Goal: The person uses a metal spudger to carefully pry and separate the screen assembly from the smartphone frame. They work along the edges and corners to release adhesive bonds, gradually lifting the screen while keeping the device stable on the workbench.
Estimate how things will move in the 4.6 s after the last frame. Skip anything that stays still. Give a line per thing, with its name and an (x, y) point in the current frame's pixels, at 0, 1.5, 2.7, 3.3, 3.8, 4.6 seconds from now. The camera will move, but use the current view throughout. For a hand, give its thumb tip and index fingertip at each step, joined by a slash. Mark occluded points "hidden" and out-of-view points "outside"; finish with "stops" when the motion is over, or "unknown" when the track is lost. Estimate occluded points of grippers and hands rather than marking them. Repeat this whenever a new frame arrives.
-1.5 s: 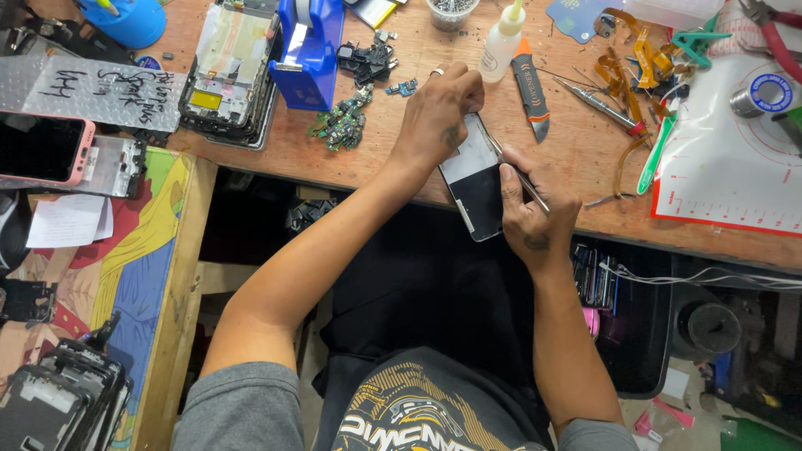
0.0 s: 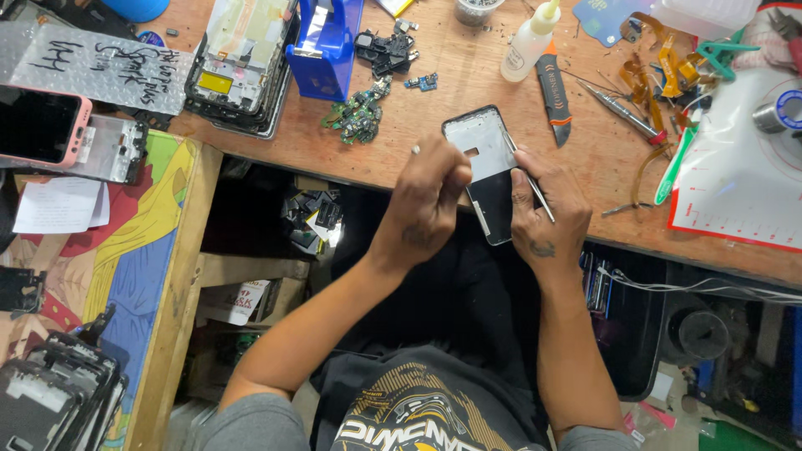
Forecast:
black and silver smartphone frame: (487, 174) (469, 172) (470, 174) (469, 164) (445, 165) (432, 172)
metal tweezers (prying tool): (531, 180) (535, 175) (586, 132) (574, 164) (554, 199) (546, 198)
left hand: (471, 164)/(461, 168) (504, 180)/(461, 111) (496, 189)/(470, 103) (484, 192)/(479, 106) (504, 170)/(479, 104) (499, 172)/(482, 107)
right hand: (518, 170)/(522, 152) (524, 156)/(523, 140) (577, 125)/(559, 123) (561, 150)/(553, 144) (543, 177)/(538, 165) (532, 177)/(528, 165)

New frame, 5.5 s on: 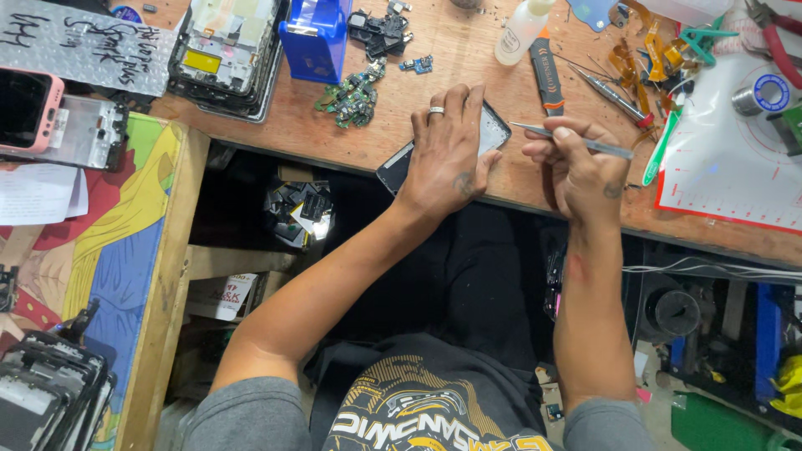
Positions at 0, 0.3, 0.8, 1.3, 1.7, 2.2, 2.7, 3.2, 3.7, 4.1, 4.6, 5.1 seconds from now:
black and silver smartphone frame: (444, 149) (446, 149) (446, 148) (457, 145) (457, 145) (457, 145) (468, 152) (458, 153) (466, 182) (470, 173) (461, 154) (465, 152)
metal tweezers (prying tool): (574, 139) (578, 146) (601, 145) (582, 157) (576, 160) (615, 150) (602, 148) (598, 148) (600, 152) (578, 167) (585, 163) (582, 156)
left hand: (496, 154)/(477, 84) (497, 155)/(479, 85) (498, 154)/(479, 88) (518, 158)/(515, 114) (513, 163)/(511, 155) (492, 120)/(495, 116) (520, 109)/(523, 108) (519, 128)/(515, 119) (519, 123)/(518, 110) (514, 112)/(517, 102) (542, 184)/(534, 176) (516, 162)/(495, 107)
right hand: (561, 127)/(551, 121) (571, 136)/(561, 127) (609, 143)/(598, 130) (581, 152)/(566, 142) (578, 157)/(561, 151) (629, 151)/(614, 145) (606, 141)/(592, 129) (601, 140)/(587, 128) (596, 143)/(586, 131) (568, 150)/(559, 144) (576, 149)/(570, 143) (575, 141)/(565, 135)

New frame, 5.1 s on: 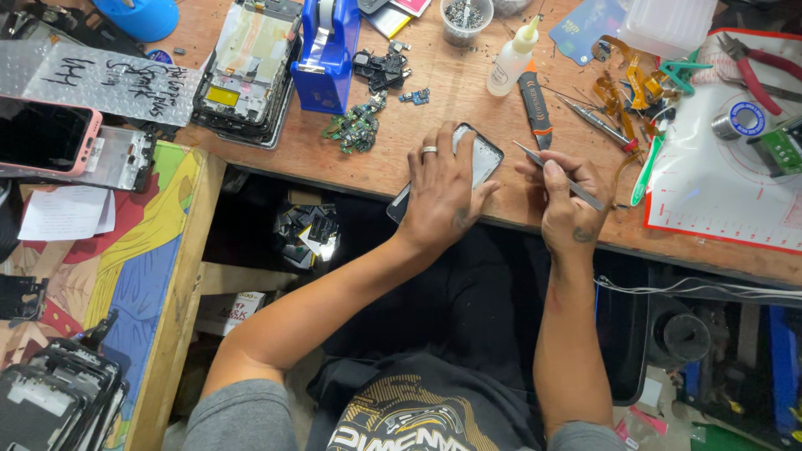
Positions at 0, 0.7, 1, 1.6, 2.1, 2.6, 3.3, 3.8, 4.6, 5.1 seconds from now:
black and silver smartphone frame: (446, 174) (438, 175) (436, 178) (436, 173) (434, 171) (432, 172) (434, 176) (437, 178) (425, 183) (425, 183)
metal tweezers (prying tool): (560, 177) (548, 176) (546, 177) (541, 210) (528, 216) (528, 215) (519, 215) (521, 211) (548, 220) (545, 215)
left hand: (497, 183)/(474, 133) (514, 178)/(490, 148) (511, 173)/(491, 150) (493, 179)/(483, 142) (490, 185)/(473, 123) (487, 186)/(470, 124) (489, 186)/(471, 125) (491, 185)/(472, 126) (527, 215)/(536, 186) (597, 365)/(604, 335)
right hand: (552, 163)/(543, 157) (538, 162)/(532, 153) (533, 162)/(529, 154) (524, 194)/(529, 184) (518, 195)/(518, 191) (519, 195)/(519, 193) (512, 195)/(515, 192) (511, 194)/(515, 189) (537, 203)/(538, 196) (538, 201)/(541, 194)

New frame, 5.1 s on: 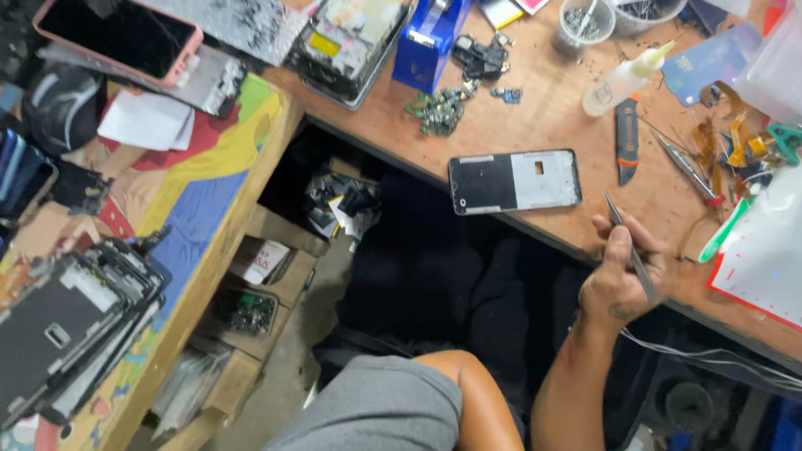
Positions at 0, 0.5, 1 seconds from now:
left hand: (681, 416)/(688, 387) (637, 349)/(635, 320) (589, 195)/(614, 158)

